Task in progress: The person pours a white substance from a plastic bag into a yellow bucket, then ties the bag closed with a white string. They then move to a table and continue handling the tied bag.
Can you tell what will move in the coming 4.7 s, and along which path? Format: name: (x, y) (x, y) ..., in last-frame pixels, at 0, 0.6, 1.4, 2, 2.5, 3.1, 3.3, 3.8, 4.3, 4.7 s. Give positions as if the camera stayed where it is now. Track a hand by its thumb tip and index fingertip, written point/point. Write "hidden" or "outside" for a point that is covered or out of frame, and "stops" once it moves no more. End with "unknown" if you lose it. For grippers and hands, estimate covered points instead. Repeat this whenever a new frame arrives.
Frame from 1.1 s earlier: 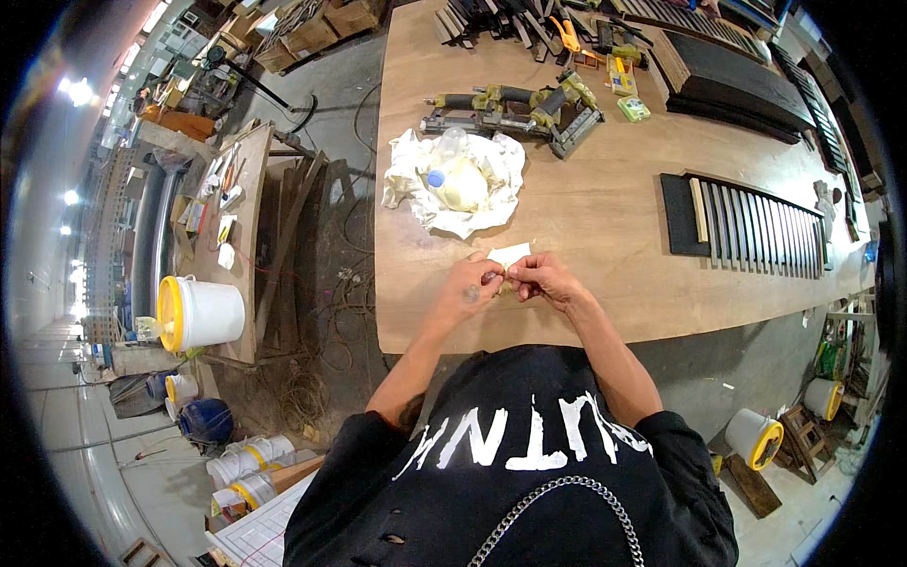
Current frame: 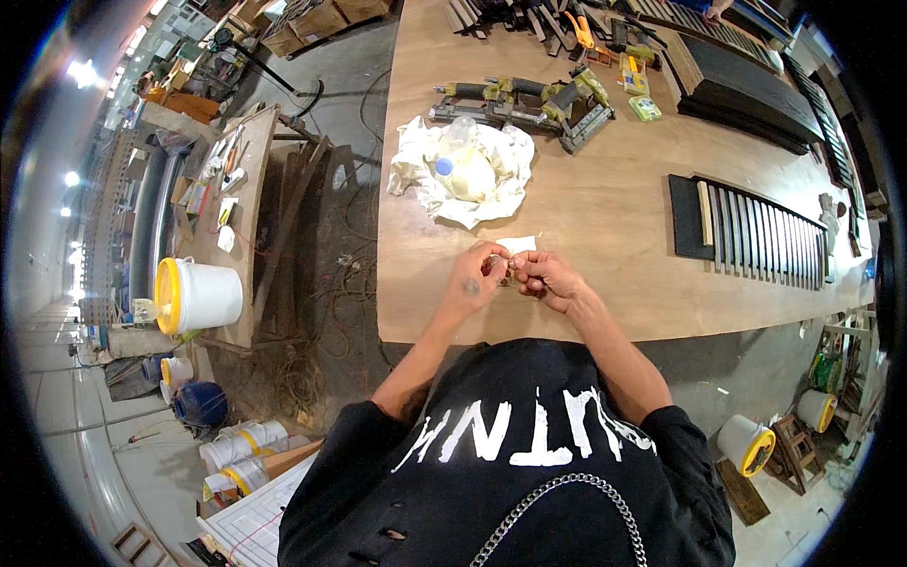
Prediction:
small plastic bag of white glue: (516, 249) (514, 250) (515, 247) (515, 251) (518, 258) (509, 268) (508, 273) (507, 284) (504, 271) (497, 258)
left hand: (504, 266)/(505, 259) (505, 268)/(503, 269) (514, 260)/(509, 253) (500, 248)/(501, 256) (497, 254)/(499, 264) (451, 262)/(466, 269) (493, 303)/(508, 311) (511, 311)/(519, 307) (500, 283)/(508, 276) (500, 275)/(505, 272)
right hand: (518, 259)/(516, 266) (513, 267)/(513, 272) (518, 260)/(517, 266) (515, 266)/(512, 270) (521, 292)/(512, 293) (506, 295)/(497, 295) (506, 304)/(497, 307) (520, 291)/(506, 281) (511, 273)/(507, 269) (504, 250)/(500, 259)

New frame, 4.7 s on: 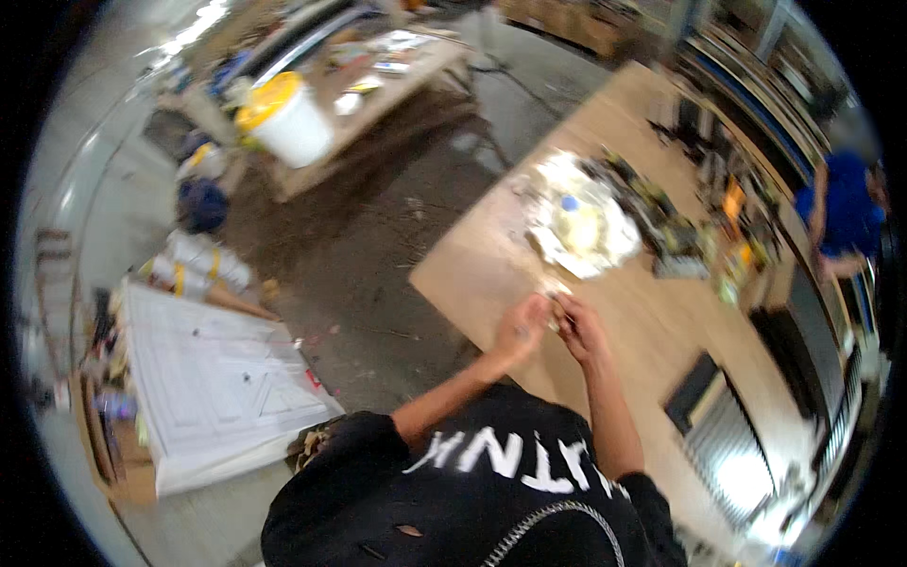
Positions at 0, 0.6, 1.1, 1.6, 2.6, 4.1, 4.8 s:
small plastic bag of white glue: (554, 299) (566, 318) (568, 312) (569, 326) (567, 311) (560, 319) (464, 338)
left hand: (546, 311)/(550, 313) (574, 307)/(569, 297) (564, 316)/(562, 315) (566, 322)/(569, 317) (555, 315)/(559, 310) (553, 308)/(552, 313) (422, 272)/(424, 270)
right hand: (564, 298)/(555, 301) (571, 305)/(567, 313) (578, 310)/(575, 315) (575, 312)/(575, 321) (569, 319)/(566, 323) (558, 342)/(568, 323) (472, 302)/(449, 290)

